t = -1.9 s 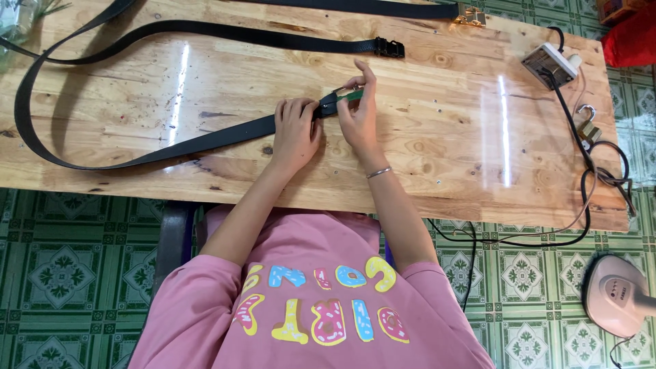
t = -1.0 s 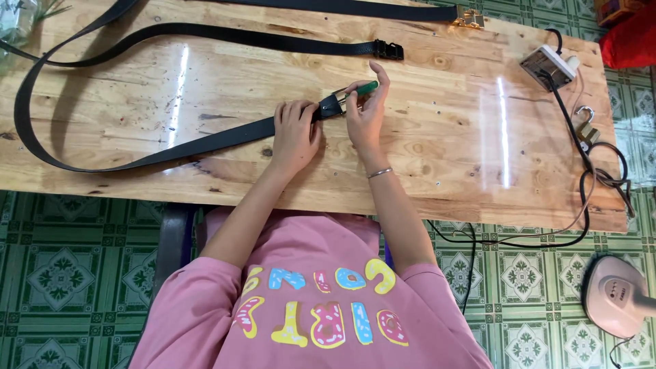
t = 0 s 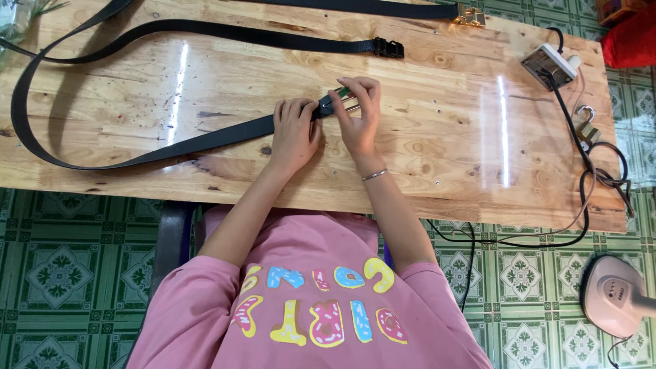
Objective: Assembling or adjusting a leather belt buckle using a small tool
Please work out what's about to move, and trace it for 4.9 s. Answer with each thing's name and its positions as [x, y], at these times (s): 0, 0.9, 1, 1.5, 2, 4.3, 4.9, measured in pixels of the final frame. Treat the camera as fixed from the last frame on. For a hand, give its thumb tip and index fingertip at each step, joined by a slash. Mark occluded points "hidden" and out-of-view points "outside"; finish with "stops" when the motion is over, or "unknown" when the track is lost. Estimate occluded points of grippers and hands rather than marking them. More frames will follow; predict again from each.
small green-handled screwdriver: [340, 94] [340, 90] [343, 89] [347, 92] [349, 90] hidden [381, 91]
left hand: [316, 120]/[317, 106] [318, 122]/[318, 106] [318, 122]/[318, 106] [318, 121]/[318, 107] [324, 108]/[321, 95] [328, 97]/[321, 102] [313, 88]/[313, 90]

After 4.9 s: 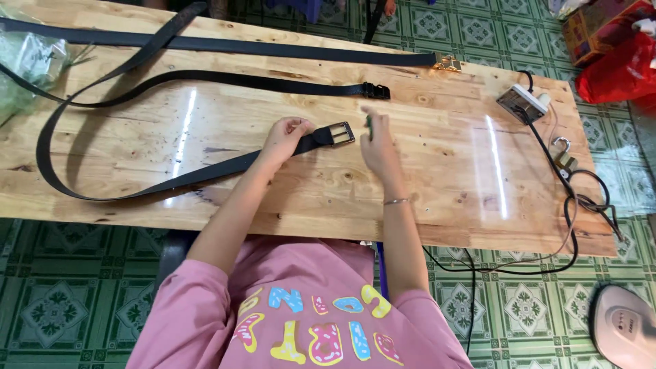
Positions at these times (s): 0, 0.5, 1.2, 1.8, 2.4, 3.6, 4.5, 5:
metal pin buckle with leather tab: [339, 133] [339, 133] [332, 140] [338, 140] [337, 140] [339, 139] [364, 137] [365, 139]
left hand: [309, 122]/[309, 124] [306, 125]/[303, 123] [316, 118]/[308, 120] [327, 153]/[310, 135] [325, 142]/[314, 140] [327, 138]/[331, 135] [332, 138]/[332, 133] [351, 146]/[346, 136]
right hand: [365, 137]/[360, 109] [360, 134]/[355, 117] [324, 145]/[322, 127] [336, 138]/[333, 127] [338, 137]/[339, 130] [341, 132]/[337, 125] [360, 136]/[361, 121] [357, 155]/[371, 130]

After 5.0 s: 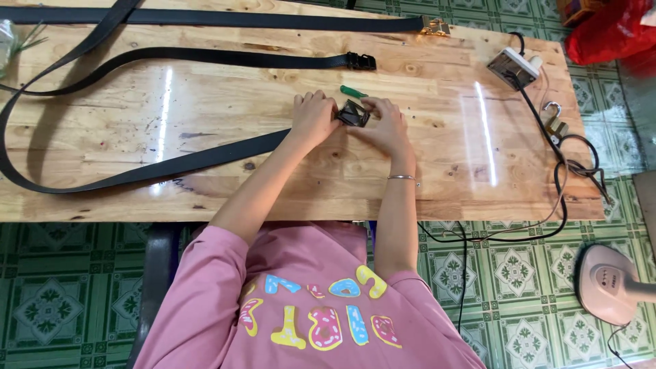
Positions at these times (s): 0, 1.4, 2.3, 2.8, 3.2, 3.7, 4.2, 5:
metal pin buckle with leather tab: [354, 115] [351, 113] [342, 113] [339, 115] [339, 115] [340, 116] [341, 117] [335, 122]
left hand: [339, 123]/[334, 112] [338, 115]/[340, 108] [323, 113]/[327, 108] [322, 117]/[326, 103] [322, 118]/[327, 101] [327, 117]/[327, 99] [327, 119]/[323, 90] [315, 145]/[307, 129]
right hand: [346, 133]/[359, 104] [347, 116]/[348, 108] [334, 108]/[334, 104] [332, 111]/[333, 107] [332, 112]/[333, 107] [333, 111]/[332, 107] [335, 118]/[338, 112] [326, 120]/[330, 117]

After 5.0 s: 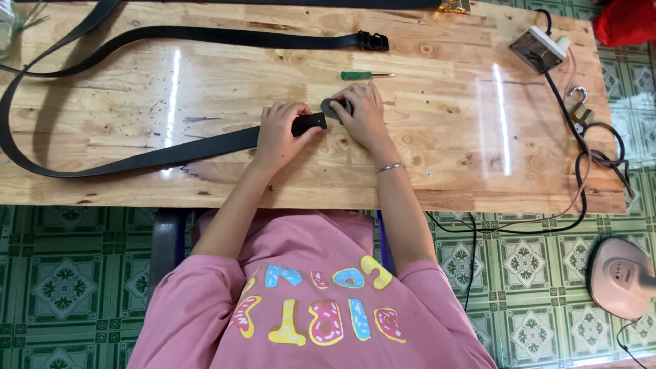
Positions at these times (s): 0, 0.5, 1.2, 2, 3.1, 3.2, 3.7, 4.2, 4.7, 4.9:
metal pin buckle with leather tab: [339, 107] [335, 123] [338, 134] [336, 130] [336, 128] [336, 128] [340, 111] stops
left hand: [318, 130]/[310, 114] [318, 126]/[312, 113] [313, 128]/[307, 116] [315, 125]/[311, 116] [314, 113]/[312, 116] [313, 114]/[312, 117] [312, 115]/[312, 116] stops
right hand: [331, 104]/[334, 101] [323, 118]/[324, 117] [324, 123]/[322, 108] [326, 120]/[326, 110] [327, 121]/[323, 109] [324, 127]/[322, 106] [336, 133]/[335, 94] [321, 120]/[319, 101] [320, 120]/[318, 104] [322, 117]/[319, 96]

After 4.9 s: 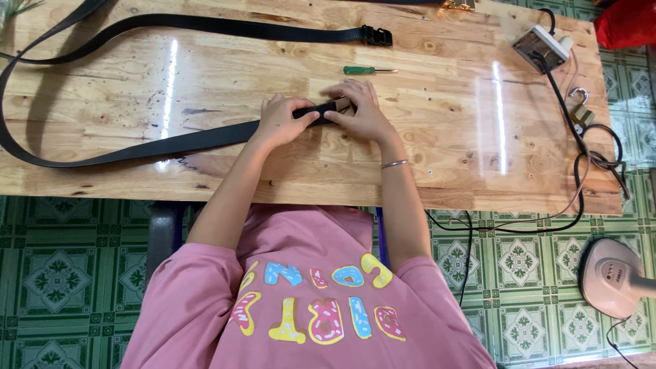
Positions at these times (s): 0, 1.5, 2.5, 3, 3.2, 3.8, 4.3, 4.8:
metal pin buckle with leather tab: [344, 107] [336, 110] [332, 111] [338, 112] stops
right hand: [327, 113]/[324, 92] [322, 104]/[323, 101] [318, 118]/[317, 115] [319, 113]/[317, 110] [318, 114]/[319, 110] stops

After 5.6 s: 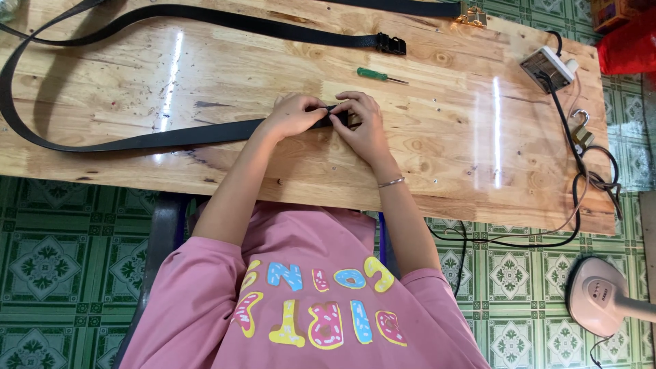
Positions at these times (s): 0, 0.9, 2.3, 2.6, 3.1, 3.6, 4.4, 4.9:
small green-handled screwdriver: [380, 76] [380, 76] [382, 93] [362, 100] [363, 101] [356, 109] stops
right hand: [332, 118]/[334, 114] [328, 117]/[338, 115] [394, 94]/[394, 83] [376, 98]/[372, 90] [375, 99]/[371, 91] [349, 108]/[365, 91] [355, 108]/[365, 91] [356, 108]/[359, 93]

